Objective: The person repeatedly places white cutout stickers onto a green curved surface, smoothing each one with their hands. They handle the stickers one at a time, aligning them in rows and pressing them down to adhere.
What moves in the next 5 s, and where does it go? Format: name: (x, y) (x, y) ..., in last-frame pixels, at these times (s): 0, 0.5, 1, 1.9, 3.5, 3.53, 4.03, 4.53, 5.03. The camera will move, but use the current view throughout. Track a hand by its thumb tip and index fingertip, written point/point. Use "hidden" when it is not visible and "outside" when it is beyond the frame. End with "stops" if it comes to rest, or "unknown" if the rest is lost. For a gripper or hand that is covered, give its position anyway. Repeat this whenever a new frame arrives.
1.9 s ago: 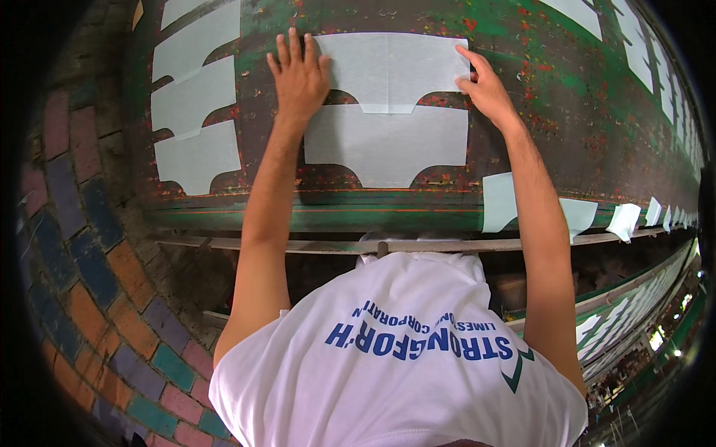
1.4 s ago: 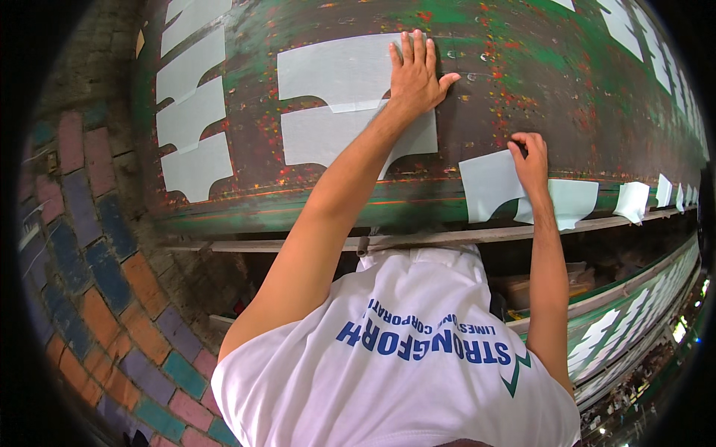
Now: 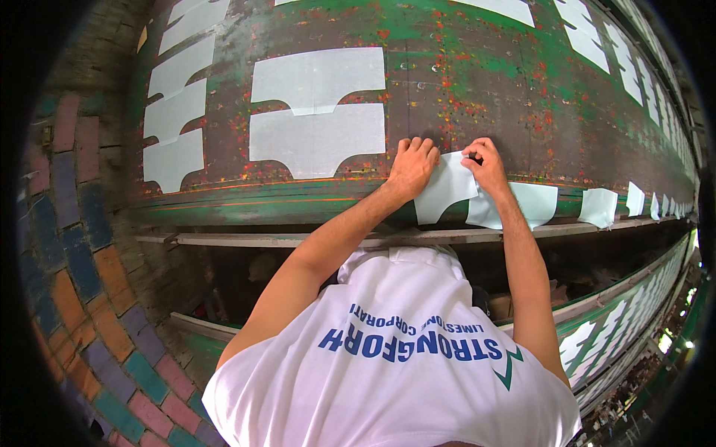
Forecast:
white cutout sticker: (446, 186) (448, 186) (455, 165) (315, 32) (324, 26) stops
white cutout sticker: (526, 206) (526, 206) (526, 206) (526, 206) (526, 206) (516, 211) (525, 215) (573, 200) (591, 213)
left hand: (434, 162)/(434, 157) (428, 162)/(434, 160) (433, 196)/(440, 190) (265, 39)/(265, 28) (377, 120)/(375, 100) (390, 129)/(389, 111) (468, 188)/(468, 174) (506, 187)/(495, 182) (542, 199)/(540, 193)
right hand: (464, 163)/(464, 152) (464, 164)/(465, 155) (482, 135)/(483, 128) (381, 31)/(385, 14) (542, 187)/(548, 179) (540, 186)/(546, 180) (539, 216)/(538, 212) (578, 201)/(576, 197) (595, 198)/(591, 198)

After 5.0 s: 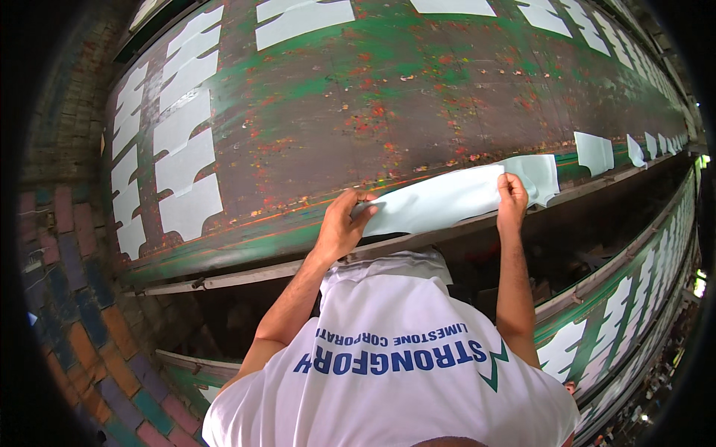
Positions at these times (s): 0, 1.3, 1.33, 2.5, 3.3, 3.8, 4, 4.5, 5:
white cutout sticker: (439, 201) (424, 188) (416, 187) (323, 164) stops
white cutout sticker: hidden (478, 175) (478, 175) (478, 175) (478, 175) (478, 175) (478, 175) (459, 182) (469, 189)
left hand: (374, 207)/(370, 200) (414, 177)/(408, 174) (405, 177)/(402, 177) (271, 163)/(265, 165) (274, 169)/(270, 165) (312, 153)/(287, 141) (359, 151)/(334, 133) (397, 173)/(396, 170) (417, 207)/(418, 202)
right hand: (500, 174)/(498, 176) (422, 164)/(414, 159) (417, 164)/(409, 162) (398, 138)/(390, 123) (385, 140)/(384, 121) (383, 140)/(377, 121) (413, 144)/(407, 130) (485, 155)/(481, 148) (496, 157)/(497, 153)

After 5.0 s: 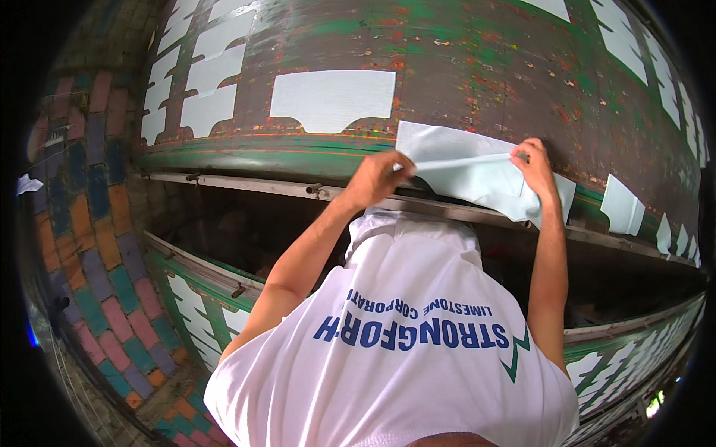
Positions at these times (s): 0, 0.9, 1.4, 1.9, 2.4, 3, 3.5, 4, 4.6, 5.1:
white cutout sticker: (464, 173) (333, 56) (336, 48) stops
white cutout sticker: (436, 141) (436, 141) (436, 141) (436, 141) (436, 141) (470, 164) (443, 156) (414, 159) (328, 56) (344, 6)
left hand: (403, 170)/(405, 166) (294, 52)/(296, 44) (298, 45)/(297, 35) (415, 59)/(404, 31) (344, 51)/(324, 35) (420, 122)/(423, 99) (489, 190)/(485, 155) (393, 134)/(384, 113) (276, 48)/(279, 45) (301, 14)/(301, 6)
right hand: (514, 157)/(516, 154) (398, 51)/(397, 38) (395, 52)/(398, 29) (411, 56)/(415, 36) (515, 146)/(516, 134) (521, 158)/(524, 152) (491, 155)/(491, 152) (404, 127)/(397, 127) (421, 64)/(410, 61) (403, 9)/outside

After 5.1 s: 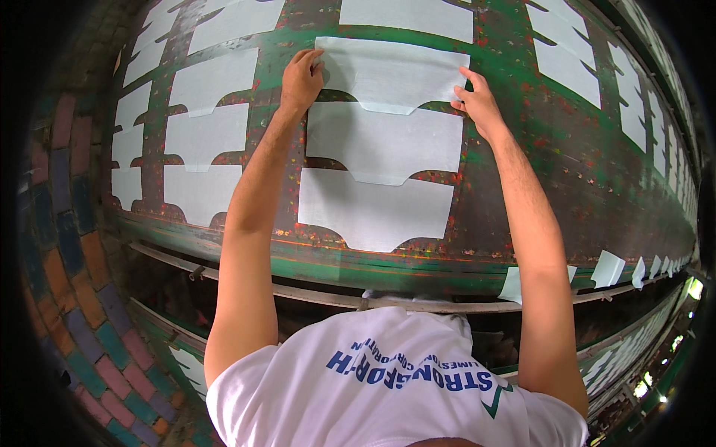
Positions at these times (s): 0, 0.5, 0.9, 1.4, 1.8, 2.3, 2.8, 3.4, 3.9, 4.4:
white cutout sticker: (514, 285) (514, 285) (514, 285) (520, 274) (563, 274) (578, 271) (589, 275) (597, 287) (558, 250) (561, 240)
left hand: (321, 65)/(322, 52) (476, 103)/(465, 68) (363, 73)/(339, 48) (455, 195)/(450, 174) (532, 261)/(528, 250) (559, 248)/(558, 244) (557, 250)/(555, 247) (552, 286)/(554, 287) (503, 215)/(500, 206) (510, 203)/(509, 195)
right hand: (458, 87)/(459, 69) (461, 99)/(471, 70) (544, 199)/(558, 182) (550, 269)/(555, 267) (583, 266)/(586, 265) (599, 248)/(600, 244) (606, 250)/(608, 244) (614, 257)/(614, 251) (571, 237)/(570, 228) (574, 229)/(575, 212)

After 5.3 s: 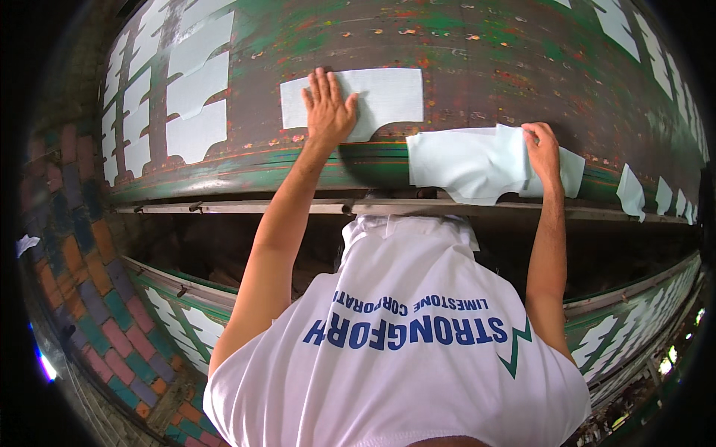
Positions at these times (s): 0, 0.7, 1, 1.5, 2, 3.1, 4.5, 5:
white cutout sticker: (465, 162) (479, 163) (478, 160) (477, 165) (378, 137) (350, 46) (344, 44) (344, 44)
white cutout sticker: hidden hidden hidden hidden (469, 177) (469, 177) (459, 169) (426, 141)
left hand: (355, 95)/(328, 73) (462, 138)/(447, 97) (462, 133)/(448, 96) (490, 164)/(479, 140) (339, 100)/(335, 100) (334, 39)/(313, 21) (406, 147)/(400, 142) (376, 111)/(386, 105)
right hand: (524, 133)/(523, 126) (522, 132)/(525, 130) (524, 127)/(526, 126) (496, 134)/(495, 128) (427, 143)/(419, 148) (416, 53)/(417, 32) (510, 145)/(507, 138) (469, 153)/(457, 160)

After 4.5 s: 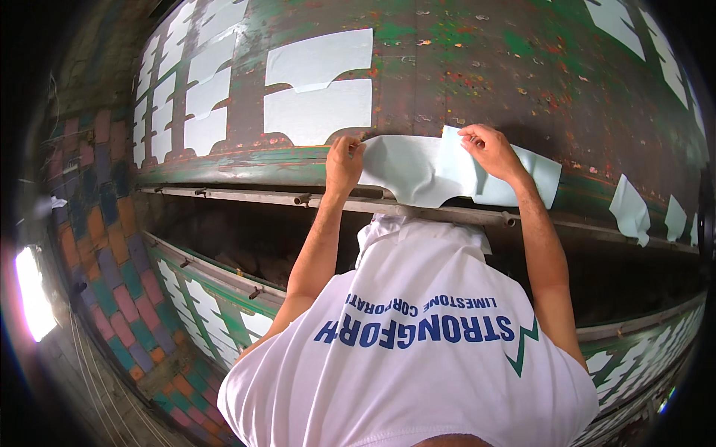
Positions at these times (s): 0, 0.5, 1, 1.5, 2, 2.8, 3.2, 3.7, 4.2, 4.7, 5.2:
white cutout sticker: (416, 169) (376, 140) (326, 49) (328, 14) (320, 14) stops
white cutout sticker: (535, 181) (535, 181) (535, 181) (535, 181) (535, 181) (493, 172) (510, 181) (563, 170) (573, 173) (574, 172) (552, 159)
left hand: (363, 146)/(358, 141) (325, 114)/(330, 109) (271, 46)/(271, 42) (282, 25)/(284, 16) (389, 10)/outside (460, 145)/(462, 125) (483, 156)/(482, 145) (542, 140)/(538, 135) (543, 147)/(539, 142) (560, 151)/(556, 141) (545, 123)/(540, 119)
right hand: (464, 144)/(464, 137) (421, 152)/(409, 159) (395, 32)/(389, 30) (380, 9)/outside (382, 13)/outside (516, 171)/(520, 160) (551, 199)/(552, 185) (622, 174)/(621, 175) (626, 169)/(624, 172) (619, 157)/(617, 154) (565, 140)/(556, 137)

